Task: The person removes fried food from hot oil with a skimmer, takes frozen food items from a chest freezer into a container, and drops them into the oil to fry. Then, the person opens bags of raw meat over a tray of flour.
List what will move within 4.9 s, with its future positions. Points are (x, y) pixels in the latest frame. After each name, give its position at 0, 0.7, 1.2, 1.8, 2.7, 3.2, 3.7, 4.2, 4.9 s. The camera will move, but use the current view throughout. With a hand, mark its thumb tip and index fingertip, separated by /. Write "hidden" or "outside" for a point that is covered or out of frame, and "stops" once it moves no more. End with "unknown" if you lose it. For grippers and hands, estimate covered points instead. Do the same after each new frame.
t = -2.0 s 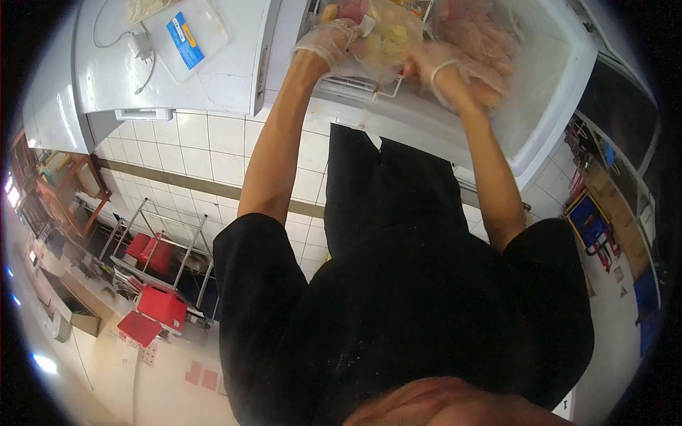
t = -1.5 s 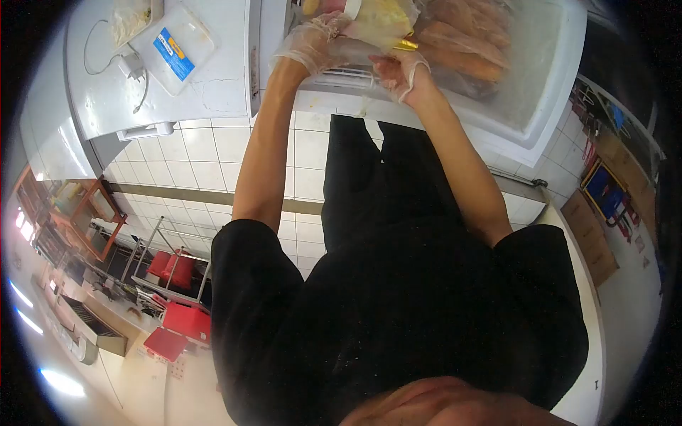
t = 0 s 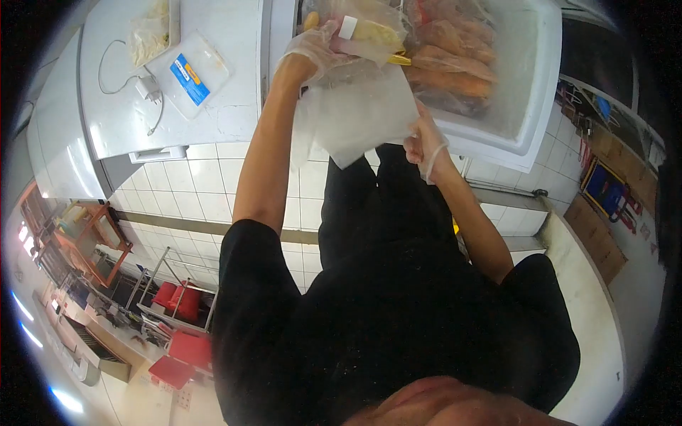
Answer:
clear square plastic container: (362, 109) (314, 165) (180, 259) (157, 284) (79, 182) (71, 180) stops
empty translucent plastic bag: (350, 117) (312, 208) (186, 282) (160, 300) (76, 190) (68, 189) (67, 189) (63, 191) (51, 193)
left hand: (346, 56)/(332, 23) (268, 203)/(272, 175) (190, 275)/(185, 254) (163, 297)/(162, 286) (78, 197)/(82, 202) (73, 188)/(79, 192) (73, 186)/(76, 192) (66, 193)/(72, 190) (54, 196)/(50, 191)
right hand: (412, 125)/(409, 103) (397, 171)/(368, 119) (185, 267)/(165, 239) (140, 276)/(135, 267) (71, 168)/(70, 155) (60, 170)/(59, 157) (60, 171)/(58, 158) (55, 174)/(58, 169) (42, 185)/(50, 179)

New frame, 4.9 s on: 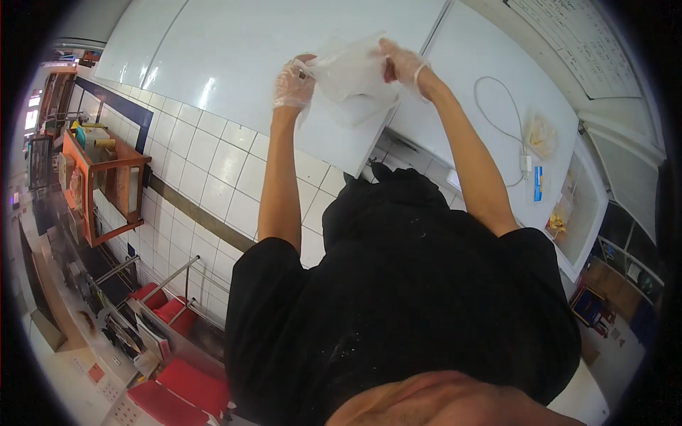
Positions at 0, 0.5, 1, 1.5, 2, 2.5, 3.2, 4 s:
clear square plastic container: (359, 98) (359, 98) (359, 89) (374, 94) (477, 124) (514, 118) (499, 145) (487, 156)
empty translucent plastic bag: (347, 70) (318, 29) (296, 63) (263, 56) (352, 51) (385, 59) stops
green-topped frozen dumpling: hidden (346, 77) (349, 74) (382, 78) (470, 98) (521, 118) (514, 138) (482, 169)
small green-topped frozen dumpling: hidden (329, 87) (339, 79) hidden hidden hidden (492, 122) (485, 153)
left hand: (311, 74)/(315, 60) (287, 47)/(284, 42) (283, 80)/(266, 72) (286, 75)/(282, 76) (366, 71)/(362, 73) (400, 77)/(379, 90) (492, 141)/(481, 138) (480, 149)/(471, 151)
right hand: (382, 46)/(377, 62) (374, 56)/(372, 53) (343, 87)/(343, 74) (373, 89)/(372, 81) (462, 124)/(471, 117) (518, 118)/(516, 114) (522, 143)/(518, 137) (492, 174)/(489, 155)

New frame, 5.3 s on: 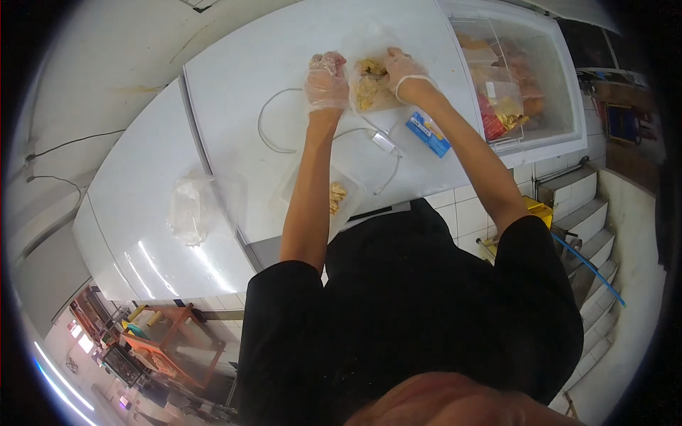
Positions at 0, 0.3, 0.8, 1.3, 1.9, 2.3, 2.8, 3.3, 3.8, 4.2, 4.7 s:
clump of yellow frozen dumplings: (371, 70) (368, 73) (372, 72) (382, 64) (381, 81) (391, 69) (328, 161) (291, 203) (286, 204) (290, 198) (289, 196)
left hand: (338, 64)/(341, 64) (350, 75)/(352, 72) (356, 81)/(356, 69) (363, 85)/(352, 61) (371, 86)/(359, 75) (380, 76)/(365, 65) (296, 205)/(282, 204) (319, 202)/(312, 198) (310, 208)/(306, 203) (310, 210)/(306, 207) (303, 191)/(302, 189)
right hand: (392, 73)/(387, 62) (379, 76)/(378, 62) (378, 87)/(367, 73) (377, 66)/(382, 64) (396, 76)/(387, 65) (403, 92)/(401, 61) (321, 192)/(324, 175) (308, 201)/(312, 207) (305, 197)/(309, 210) (307, 195)/(311, 204) (298, 199)/(307, 196)

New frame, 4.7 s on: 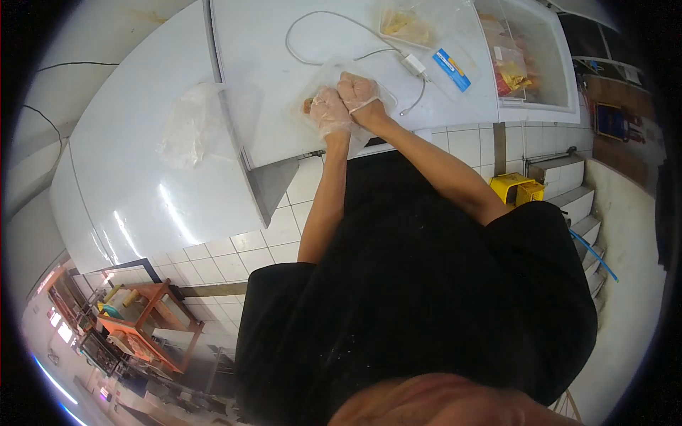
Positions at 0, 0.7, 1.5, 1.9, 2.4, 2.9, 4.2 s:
clump of yellow frozen dumplings: (313, 104) (329, 99) (349, 87) (346, 92) stops
labelled bag of pale frozen pieces: (507, 56) (507, 56) (507, 56) (507, 56) (506, 52) (501, 41) (496, 44)
left hand: (336, 92)/(332, 93) (315, 91)/(320, 88) (345, 84)/(329, 79) (380, 77)/(358, 66) (521, 72)/(518, 57) (502, 33)/(498, 24) (502, 37)/(503, 32)
right hand: (338, 87)/(344, 90) (356, 75)/(356, 85) (385, 75)/(376, 70) (456, 59)/(451, 50) (514, 54)/(511, 52) (513, 56)/(514, 47) (512, 66)/(508, 54)

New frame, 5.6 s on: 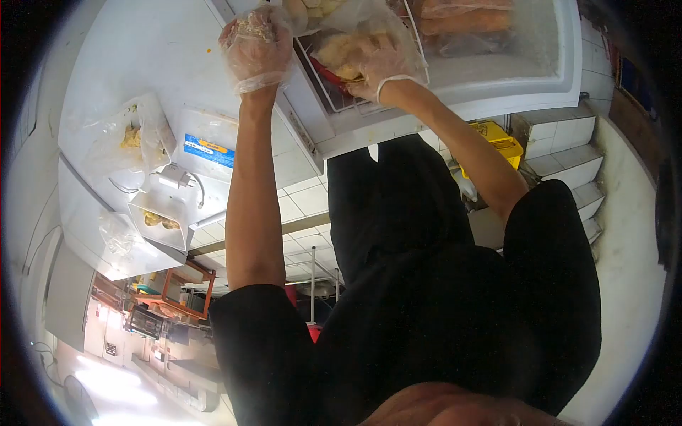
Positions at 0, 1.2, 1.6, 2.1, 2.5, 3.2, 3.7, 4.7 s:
labelled bag of pale frozen pieces: (346, 19) (359, 20) (361, 35) hidden hidden (379, 65) (262, 169) (186, 276)
red and gold food packet: (339, 77) (374, 71) (374, 71) (374, 71) hidden hidden hidden hidden
left hand: (282, 20)/(276, 10) outside (339, 16)/outside unknown
right hand: (352, 74)/(349, 53) outside (380, 18)/outside unknown

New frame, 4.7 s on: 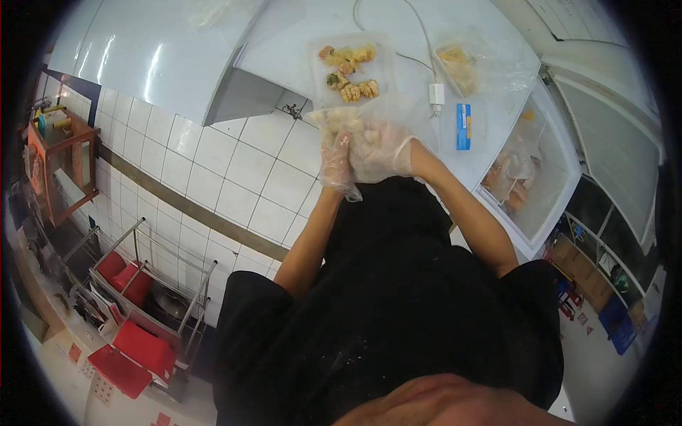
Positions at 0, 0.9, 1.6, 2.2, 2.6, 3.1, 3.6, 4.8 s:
labelled bag of pale frozen pieces: (354, 136) (342, 102) (280, 133) (448, 149) (505, 169) (490, 174) stops
handful of pale frozen pieces: hidden (387, 105) (365, 79) (369, 83) stops
clear bag of yellow frozen food: hidden hidden hidden (513, 142) (513, 142) (519, 138) (530, 146) (538, 157)
left hand: (347, 131)/(339, 115) (305, 104)/(323, 86) (244, 146)/(260, 123) (466, 175)/(466, 147) (518, 196)/(530, 174) (517, 169)/(520, 159) (530, 157)/(534, 145) (522, 175)/(528, 168)
right hand: (353, 149)/(353, 139) (367, 121)/(358, 92) (369, 83)/(366, 66) (508, 188)/(515, 174) (521, 188)/(526, 178) (518, 147)/(521, 137) (542, 140)/(545, 132) (523, 141)/(525, 135)

